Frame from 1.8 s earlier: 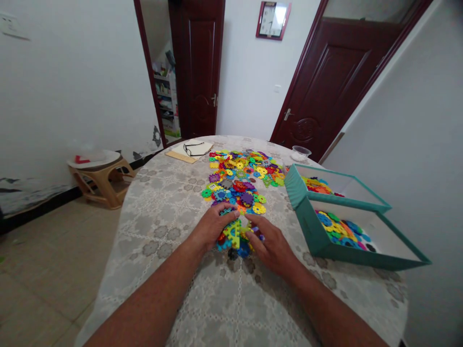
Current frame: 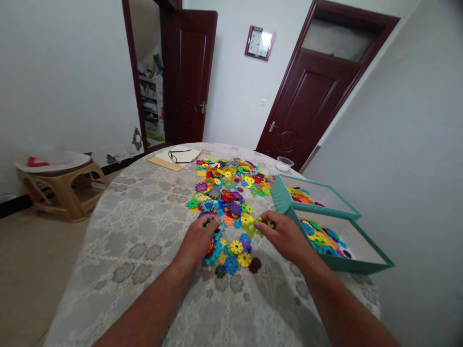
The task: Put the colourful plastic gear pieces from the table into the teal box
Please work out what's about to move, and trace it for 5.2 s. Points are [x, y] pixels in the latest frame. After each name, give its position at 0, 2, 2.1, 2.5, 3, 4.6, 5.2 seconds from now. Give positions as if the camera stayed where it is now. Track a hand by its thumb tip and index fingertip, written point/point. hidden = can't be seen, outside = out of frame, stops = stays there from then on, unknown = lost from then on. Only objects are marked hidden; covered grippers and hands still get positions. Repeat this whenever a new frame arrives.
pale teal toothed piece: hidden [222, 235] [223, 236] [236, 228] [245, 219] hidden hidden
large turquoise gear: [213, 254] hidden hidden [215, 252] [214, 253] [214, 249] [217, 244]
small bunch of gears with orange gear on top: hidden hidden hidden [211, 244] [210, 245] [209, 240] [210, 235]
right hand: [257, 223]/[259, 227] [231, 247]/[221, 234] [231, 247]/[222, 234] [233, 234]/[232, 226] [243, 227]/[241, 220] [296, 182]/[299, 178] [226, 249]/[215, 243]

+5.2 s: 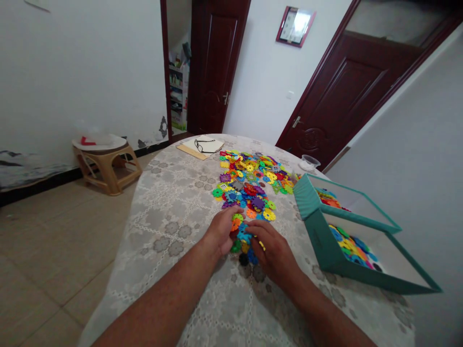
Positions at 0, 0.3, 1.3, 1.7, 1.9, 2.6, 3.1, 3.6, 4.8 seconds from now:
large turquoise gear: [244, 232] [259, 223] hidden hidden hidden hidden hidden hidden hidden
small bunch of gears with orange gear on top: [237, 223] [239, 221] [246, 226] [249, 229] [250, 230] [355, 221] hidden hidden hidden
left hand: [242, 209]/[243, 210] [243, 211]/[245, 211] [242, 204]/[255, 213] [251, 209]/[267, 223] [256, 214]/[268, 228] [264, 225]/[263, 227] [257, 216]/[253, 215] [233, 199]/[226, 189] [242, 190]/[239, 189]
right hand: [253, 238]/[243, 231] [266, 224]/[262, 223] [261, 241]/[257, 220] [246, 239]/[241, 229] [252, 236]/[246, 226] [350, 219]/[348, 209] [333, 223]/[322, 210] [258, 234]/[261, 214] [253, 201]/[256, 190]

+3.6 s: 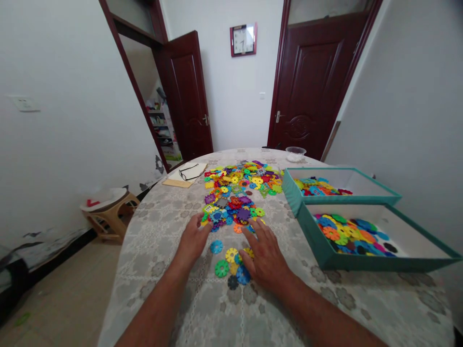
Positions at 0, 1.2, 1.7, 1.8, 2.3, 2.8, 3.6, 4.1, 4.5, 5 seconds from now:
bunch of purple toothed pieces: hidden [239, 201] [240, 204] [241, 204] [242, 208] [241, 208] [254, 211] stops
small lime green gear: hidden hidden hidden hidden hidden hidden hidden hidden [254, 213] [233, 207]
left hand: [213, 221]/[207, 213] [227, 207]/[224, 207] unknown
right hand: [244, 251]/[242, 229] [240, 214]/[241, 202] [242, 214]/[240, 206] [242, 213]/[241, 206] [248, 209]/[243, 208] [247, 211]/[242, 215] [259, 204]/[253, 202] [260, 203]/[256, 201] [265, 202]/[262, 199] [263, 201]/[259, 199]

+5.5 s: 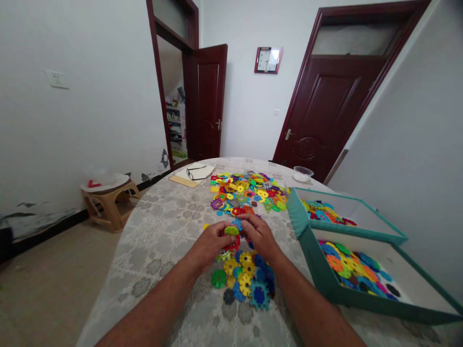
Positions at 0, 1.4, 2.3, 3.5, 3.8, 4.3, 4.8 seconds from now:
small lime green gear: [231, 230] [230, 241] [239, 254] hidden hidden hidden hidden
lime square and red gear pieces: [229, 250] [228, 263] [234, 280] [230, 269] [225, 271] [227, 268] [279, 238]
left hand: [238, 239]/[238, 231] [240, 251]/[237, 245] [248, 267]/[246, 261] [234, 245]/[241, 252] [234, 243]/[241, 253] [234, 242]/[242, 253] [230, 238]/[239, 250]
right hand: [243, 223]/[238, 219] [345, 238]/[336, 231] [250, 271]/[238, 255] [311, 241]/[308, 228] [238, 290]/[223, 273] [236, 277]/[231, 268] [281, 237]/[283, 237]

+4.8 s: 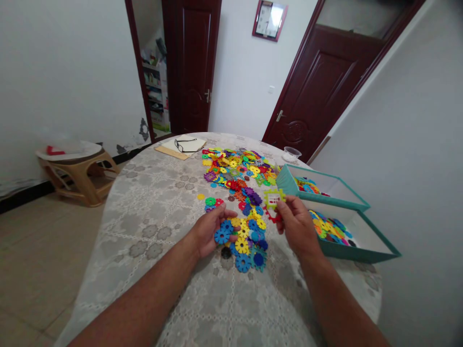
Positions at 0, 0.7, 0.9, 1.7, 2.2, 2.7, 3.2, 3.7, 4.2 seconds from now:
bunch of blue flower gears: [224, 232] [223, 230] [222, 235] [243, 222] [330, 197] hidden hidden hidden hidden
teal toothed square: [258, 258] [258, 258] [258, 258] [258, 258] [258, 258] [258, 258] [258, 257] [258, 237] [265, 223]
purple toothed triangle: hidden hidden hidden hidden hidden hidden [220, 213] [223, 218] [231, 211]
left hand: [226, 205]/[235, 215] [221, 202]/[232, 212] [223, 202]/[233, 213] [236, 210]/[248, 224] [231, 210]/[230, 209] [226, 244]/[233, 221] [213, 232]/[219, 213] [218, 224]/[221, 215] [226, 218]/[231, 207]
right hand: [277, 201]/[278, 202] [253, 220]/[253, 198] [218, 252]/[216, 225] [246, 224]/[241, 221] [330, 200]/[324, 199] [337, 207]/[338, 192] [260, 269]/[252, 244] [258, 246]/[254, 227] [260, 226]/[259, 224]

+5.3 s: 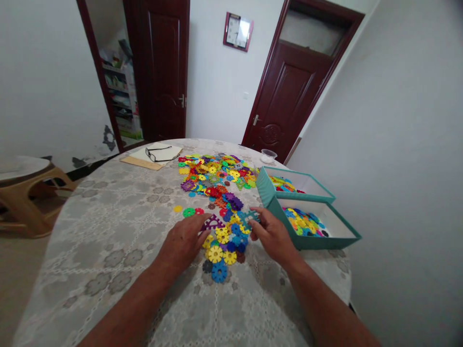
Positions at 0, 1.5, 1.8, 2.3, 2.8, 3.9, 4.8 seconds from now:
purple toothed triangle: [213, 223] [266, 158] hidden hidden hidden hidden hidden
yellow flower gear: hidden hidden hidden hidden hidden [242, 211] [299, 196]
left hand: [208, 230]/[212, 217] [217, 290]/[221, 234] [218, 263]/[214, 229] [209, 240]/[210, 225] [210, 238]/[219, 227] [208, 228]/[206, 225] [203, 222]/[200, 221]
right hand: [252, 220]/[249, 212] [268, 157]/[269, 156] [252, 175]/[250, 172] [229, 272]/[234, 231] [213, 245]/[215, 225] [241, 213]/[239, 218] [302, 199]/[298, 201]

